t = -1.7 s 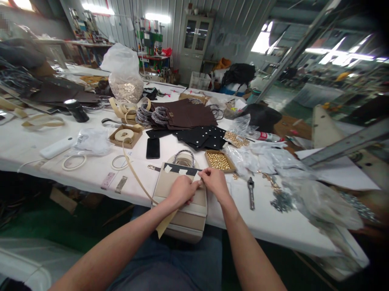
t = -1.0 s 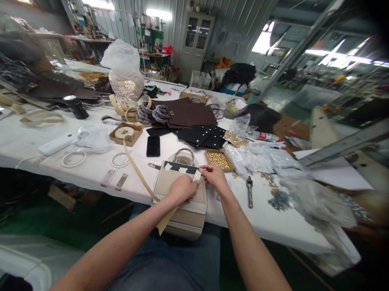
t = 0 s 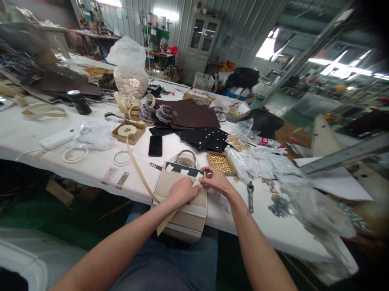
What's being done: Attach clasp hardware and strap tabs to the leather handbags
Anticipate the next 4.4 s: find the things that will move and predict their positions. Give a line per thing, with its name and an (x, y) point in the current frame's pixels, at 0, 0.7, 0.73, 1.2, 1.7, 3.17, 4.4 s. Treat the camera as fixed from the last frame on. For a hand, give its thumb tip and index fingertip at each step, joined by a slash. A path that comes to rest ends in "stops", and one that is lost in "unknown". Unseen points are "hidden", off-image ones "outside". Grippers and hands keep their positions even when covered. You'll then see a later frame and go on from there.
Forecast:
brown leather handbag panel with beige lining and clasp: (181, 202) (181, 202) (181, 202) (179, 199) (180, 200) (182, 200) (190, 199)
wide tape strip with yellow backing: (155, 199) (146, 203) (145, 204) (116, 185) hidden (69, 152) (88, 160)
left hand: (201, 185)/(195, 196) (198, 188)/(191, 200) (193, 185)/(186, 197) (124, 178)/(125, 186) unknown
right hand: (200, 179)/(200, 171) (198, 179)/(200, 173) (198, 178)/(199, 173) (198, 171)/(200, 171) (199, 177)/(200, 184) (201, 176)/(206, 166) (210, 189)/(209, 182)

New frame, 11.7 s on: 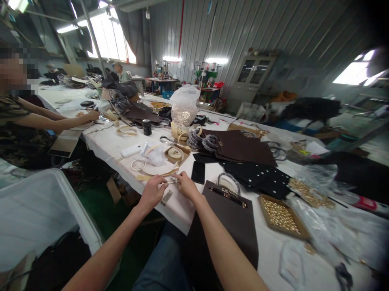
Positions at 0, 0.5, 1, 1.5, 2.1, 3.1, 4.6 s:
thin white tape roll: (168, 179) (172, 183) (199, 207) (205, 212) (200, 214) (194, 214) (184, 184)
left hand: (167, 184)/(168, 186) (172, 184)/(174, 184) (205, 218)/(209, 198) (206, 221)/(207, 198) (204, 217)/(209, 208) (198, 212)/(200, 222) (221, 204)/(232, 204)
right hand: (179, 183)/(173, 176) (186, 182)/(184, 182) (206, 217)/(196, 213) (222, 223)/(217, 212) (212, 218)/(207, 218) (207, 214)/(203, 216) (236, 210)/(237, 198)

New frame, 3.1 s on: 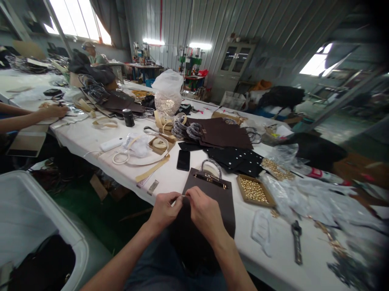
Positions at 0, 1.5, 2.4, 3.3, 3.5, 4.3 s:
thin white tape roll: (179, 199) (168, 172) stops
left hand: (182, 197)/(184, 206) (204, 187)/(214, 186) (204, 188)/(213, 179) (206, 189)/(215, 180) stops
right hand: (191, 197)/(187, 199) (218, 190)/(218, 180) (215, 192)/(213, 180) stops

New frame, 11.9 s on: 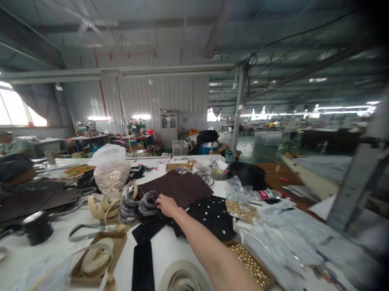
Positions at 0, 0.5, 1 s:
brown leather handbag panel with wrapped handle: (177, 189) (202, 219) outside

